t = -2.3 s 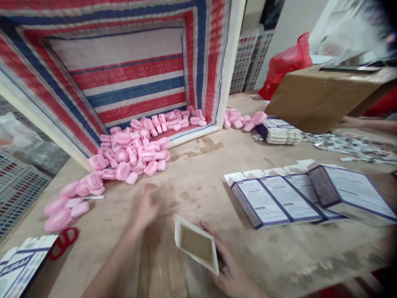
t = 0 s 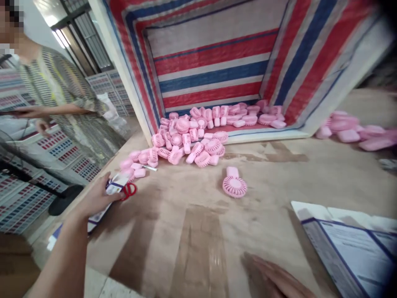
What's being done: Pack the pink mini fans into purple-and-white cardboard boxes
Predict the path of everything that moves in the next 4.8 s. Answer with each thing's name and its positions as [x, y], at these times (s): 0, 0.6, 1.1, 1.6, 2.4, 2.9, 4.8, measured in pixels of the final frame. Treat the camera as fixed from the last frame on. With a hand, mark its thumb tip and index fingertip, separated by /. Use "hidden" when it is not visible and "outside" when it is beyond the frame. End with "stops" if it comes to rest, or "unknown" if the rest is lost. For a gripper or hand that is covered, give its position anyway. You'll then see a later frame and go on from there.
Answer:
purple-and-white cardboard box: [104, 203] [260, 237] [310, 284] [273, 266] [262, 246] [276, 259] [356, 258]
purple-and-white cardboard box: hidden [115, 205] [115, 205] [115, 205] [115, 205] [115, 205] [102, 205]
pink mini fan: [234, 184] [234, 184] [234, 184] [234, 184] [237, 180] [256, 202] hidden
left hand: [128, 195]/[117, 176] [278, 252]/[264, 219] [299, 283]/[318, 278] [241, 229]/[245, 229] [253, 198]/[240, 179] [266, 211]/[259, 174] [130, 192]/[117, 172]
right hand: [264, 275]/[248, 260] [317, 283]/[334, 260] [315, 289]/[333, 266] [285, 291]/[310, 267] [252, 271]/[257, 254] [250, 273]/[254, 249] [261, 284]/[249, 272]

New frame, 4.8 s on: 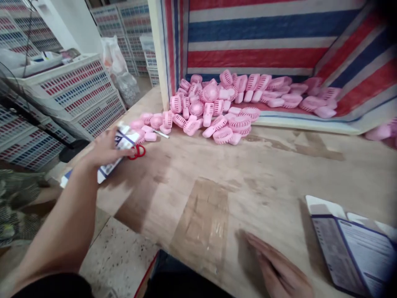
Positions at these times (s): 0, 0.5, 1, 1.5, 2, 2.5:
purple-and-white cardboard box: [113, 156] [345, 266] hidden outside [321, 268] [282, 232]
left hand: [141, 150]/[128, 127] outside/[308, 194] outside [309, 233]/[303, 215] [249, 237]/[267, 223] [233, 134]/[225, 124]

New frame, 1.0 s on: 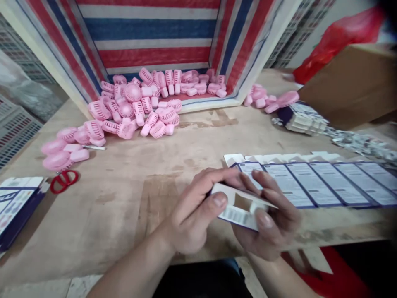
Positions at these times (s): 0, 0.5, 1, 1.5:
purple-and-white cardboard box: [242, 205] [213, 208] [211, 220] [204, 199]
left hand: [225, 199]/[249, 182] [201, 195]/[203, 181] [189, 215]/[197, 196] [163, 132]/[154, 125]
right hand: [254, 211]/[267, 198] [220, 215]/[235, 202] unknown

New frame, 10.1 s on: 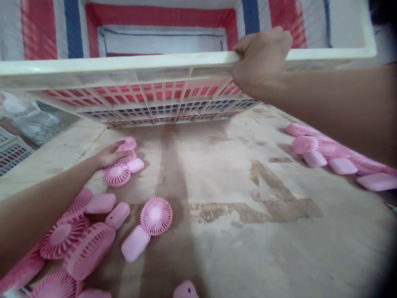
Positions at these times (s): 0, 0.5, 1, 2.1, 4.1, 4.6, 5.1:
striped fabric-lined plastic crate: hidden hidden [160, 44] [172, 54] [170, 29] stops
bunch of pink mini fans: [123, 164] [240, 278] outside stops
left hand: [132, 152]/[128, 142] outside/[245, 242] unknown

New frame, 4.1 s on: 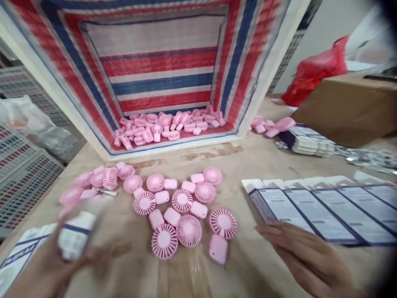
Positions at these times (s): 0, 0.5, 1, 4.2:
purple-and-white cardboard box: hidden [307, 290] [311, 280] [274, 257]
pink mini fan: [221, 232] [221, 232] hidden [326, 261]

